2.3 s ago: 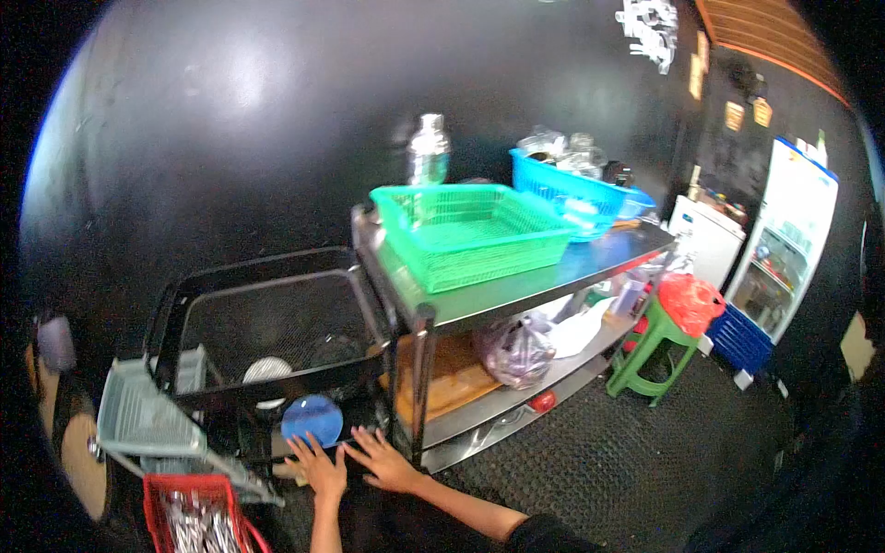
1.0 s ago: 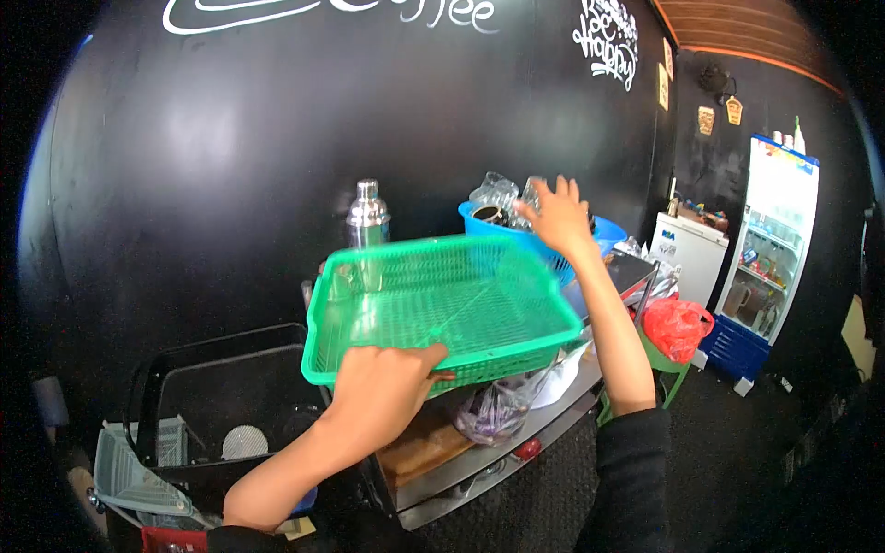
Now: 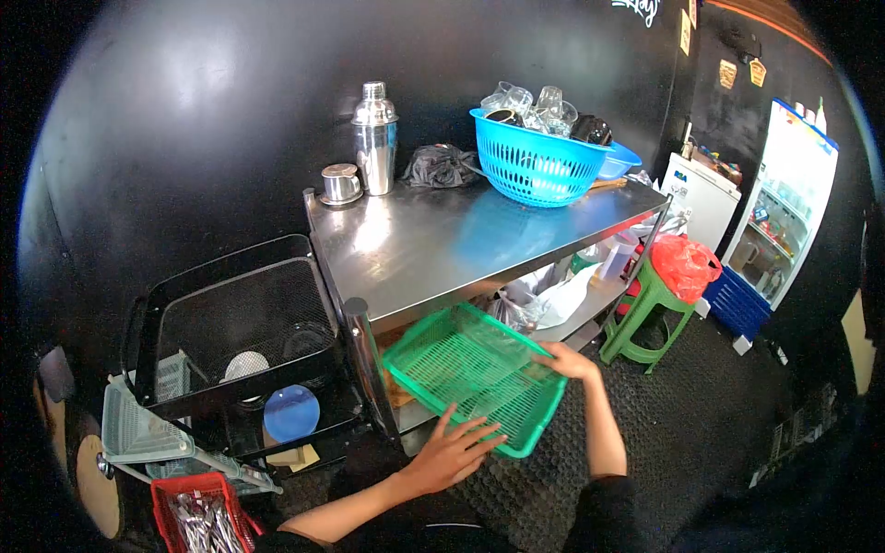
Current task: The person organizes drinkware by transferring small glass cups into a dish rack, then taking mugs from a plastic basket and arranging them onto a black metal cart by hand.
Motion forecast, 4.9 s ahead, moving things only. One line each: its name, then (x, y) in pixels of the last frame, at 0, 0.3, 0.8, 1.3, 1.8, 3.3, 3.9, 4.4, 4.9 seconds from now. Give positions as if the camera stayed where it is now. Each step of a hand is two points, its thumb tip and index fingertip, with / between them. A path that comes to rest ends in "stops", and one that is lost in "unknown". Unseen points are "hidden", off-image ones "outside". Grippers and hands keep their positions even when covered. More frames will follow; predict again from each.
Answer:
green plastic tray basket: (474, 376) (429, 362) (419, 358) (414, 352) stops
small clear glass cup: (550, 104) (550, 104) (550, 104) (550, 104) (550, 104) (366, 197) (150, 338) (118, 423) (169, 429)
left hand: (485, 460)/(504, 439) (446, 424)/(458, 401) (440, 415)/(438, 387) (521, 407)/(525, 357) (493, 247)/(466, 187) (347, 177)/(363, 183) (161, 350)/(146, 315) (140, 422)/(126, 415) (184, 441)/(170, 420)
right hand: (533, 360)/(528, 351) (473, 346)/(477, 339) (435, 367)/(431, 357) (497, 360)/(486, 343) (546, 110)/(555, 90) (393, 198)/(384, 160) (208, 434)/(170, 367) (175, 417)/(168, 394) (183, 417)/(170, 390)

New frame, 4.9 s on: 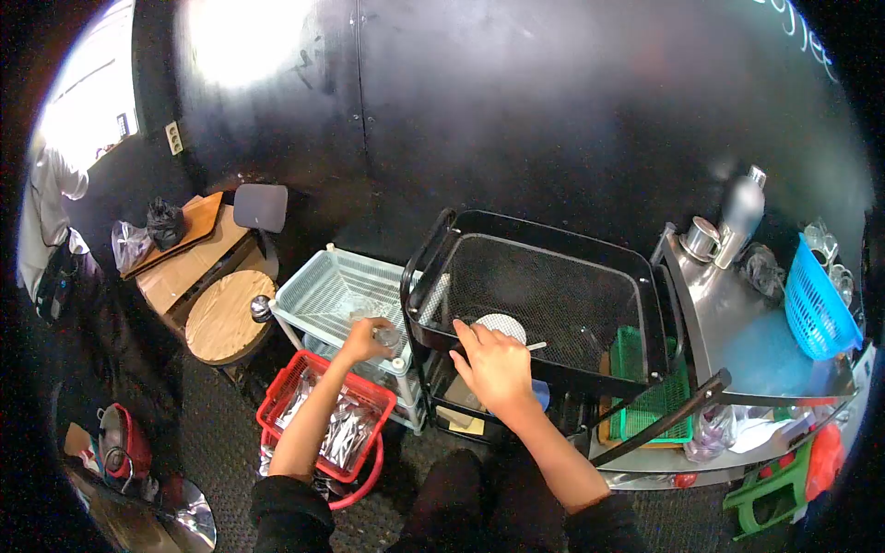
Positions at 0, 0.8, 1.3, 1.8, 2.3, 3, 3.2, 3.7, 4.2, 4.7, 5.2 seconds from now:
small clear glass cup: (857, 291) (857, 291) (857, 291) (848, 282) (843, 278) (761, 313) (697, 335) (368, 275) (362, 317) (366, 332) (367, 331)
left hand: (391, 354)/(389, 327) (548, 272)/(546, 244) (788, 381)/(794, 309) (765, 395)/(769, 332) (765, 395)/(760, 349) (736, 343)/(778, 288) (661, 356)/(702, 302) (386, 292)/(359, 257) (373, 332)/(367, 311) (374, 350)/(362, 327) (356, 289)/(344, 268)
right hand: (455, 356)/(460, 324) (566, 367)/(570, 320) (852, 288)/(855, 274) (844, 273)/(848, 275) (841, 289)/(846, 273) (774, 292)/(756, 310) (704, 296)/(680, 335) (536, 377)/(535, 324) (506, 365)/(496, 333) (506, 365)/(501, 333) (511, 377)/(509, 336)

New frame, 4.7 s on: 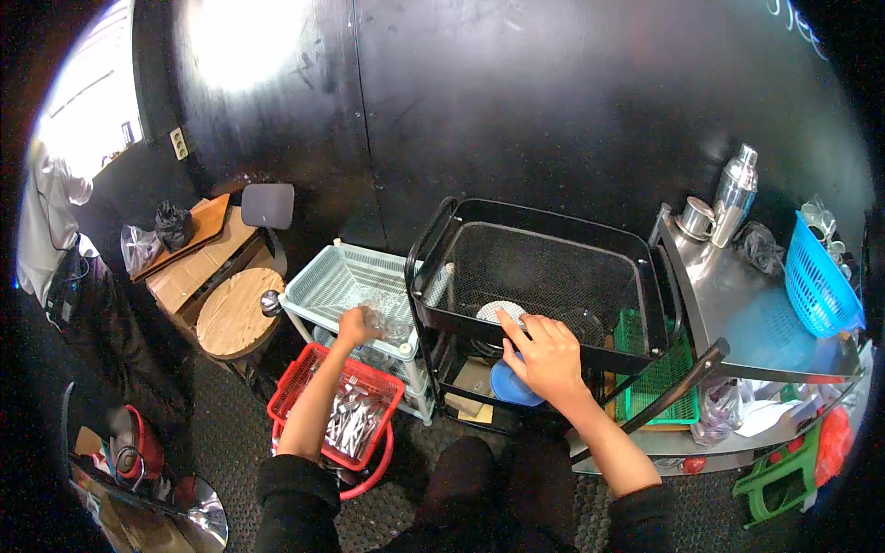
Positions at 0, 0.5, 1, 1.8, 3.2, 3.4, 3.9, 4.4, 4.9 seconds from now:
small clear glass cup: hidden hidden (854, 234) (821, 214) (815, 180) (804, 171) (673, 261) (339, 264) (349, 311)
left hand: (381, 338)/(369, 317) (363, 277)/(351, 258) (774, 356)/(789, 273) (775, 374)/(762, 327) (780, 368)/(759, 343) (776, 358)/(756, 334) (655, 319)/(620, 227) (370, 276)/(340, 244) (356, 324)/(351, 302)
right hand: (508, 342)/(501, 309) (513, 352)/(509, 311) (813, 282)/(830, 250) (809, 218)/(817, 209) (819, 180)/(819, 173) (813, 169)/(812, 164) (689, 266)/(671, 268) (469, 315)/(473, 283) (452, 337)/(456, 302)

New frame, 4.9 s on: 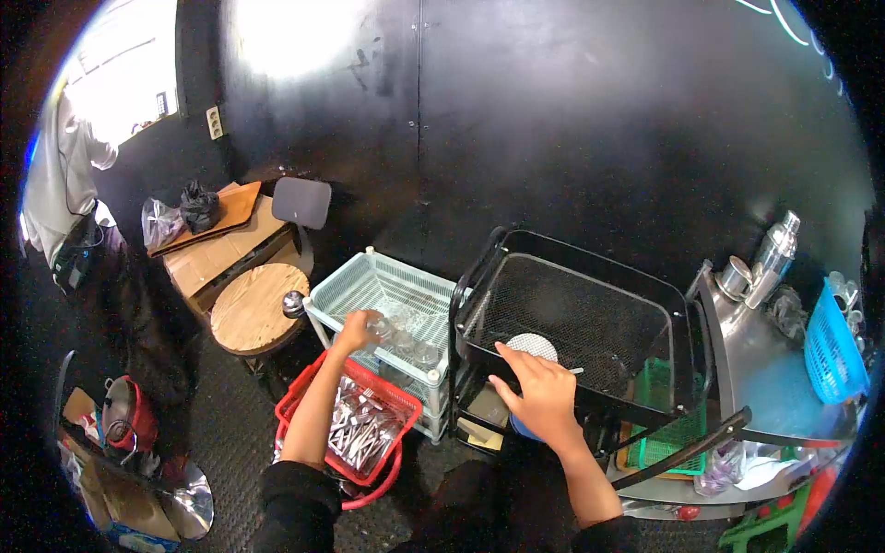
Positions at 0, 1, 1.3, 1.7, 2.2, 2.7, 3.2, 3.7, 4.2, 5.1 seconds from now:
small clear glass cup: hidden hidden (848, 292) (850, 297) (850, 277) (618, 428) (385, 330) (359, 303) (360, 313) (366, 318)
left hand: (381, 340)/(379, 316) (801, 410)/(813, 367) (781, 421)/(786, 369) (780, 422)/(781, 371) (811, 365)/(814, 335) (635, 466)/(644, 390) (410, 337)/(388, 314) (374, 306)/(357, 297) (370, 311)/(354, 291) (361, 338)/(376, 316)

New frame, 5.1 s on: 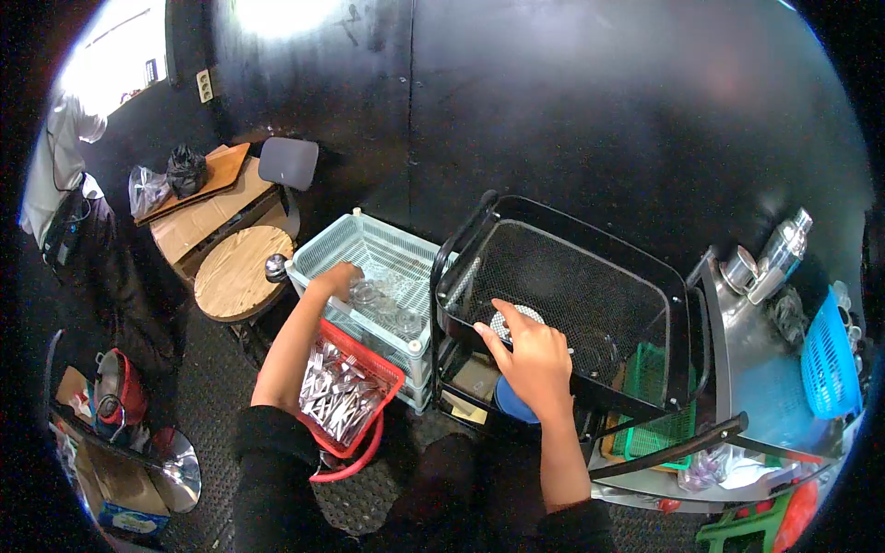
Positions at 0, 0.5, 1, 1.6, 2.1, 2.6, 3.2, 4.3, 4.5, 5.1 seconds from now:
small clear glass cup: hidden hidden hidden (858, 344) (843, 334) (497, 378) (317, 255) hidden hidden hidden
left hand: (343, 303)/(359, 281) (521, 377)/(543, 300) (780, 450)/(811, 390) (767, 463)/(771, 408) (797, 408)/(805, 328) (511, 386)/(504, 346) (332, 258)/(318, 244) (427, 241)/(372, 181) (638, 365)/(637, 263) (750, 411)/(799, 372)
right hand: (480, 328)/(501, 306) (558, 389)/(564, 378) unknown

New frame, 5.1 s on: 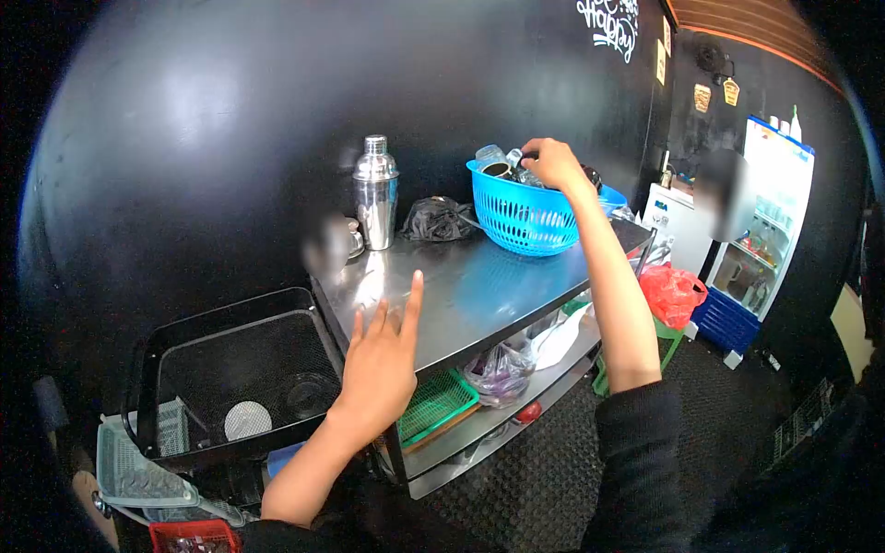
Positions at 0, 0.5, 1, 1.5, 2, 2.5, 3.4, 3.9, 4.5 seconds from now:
clear shot glass: (530, 173) (528, 171) (445, 198) (243, 409) (109, 454) (94, 477) hidden hidden hidden
left hand: (403, 347)/(413, 276) (395, 356)/(422, 303) (405, 352)/(410, 336) (252, 423)/(228, 385) (123, 461)/(108, 445) (102, 474)/(91, 472) (106, 474)/(86, 464) (235, 435)/(188, 390) (430, 348)/(413, 318)
right hand: (522, 162)/(523, 150) (531, 168)/(531, 162) (461, 167)/(449, 163) (230, 382)/(223, 367) (140, 457)/(132, 435) (153, 469)/(138, 449) (157, 468)/(139, 448) (257, 445)/(241, 429) (476, 150)/(481, 144)

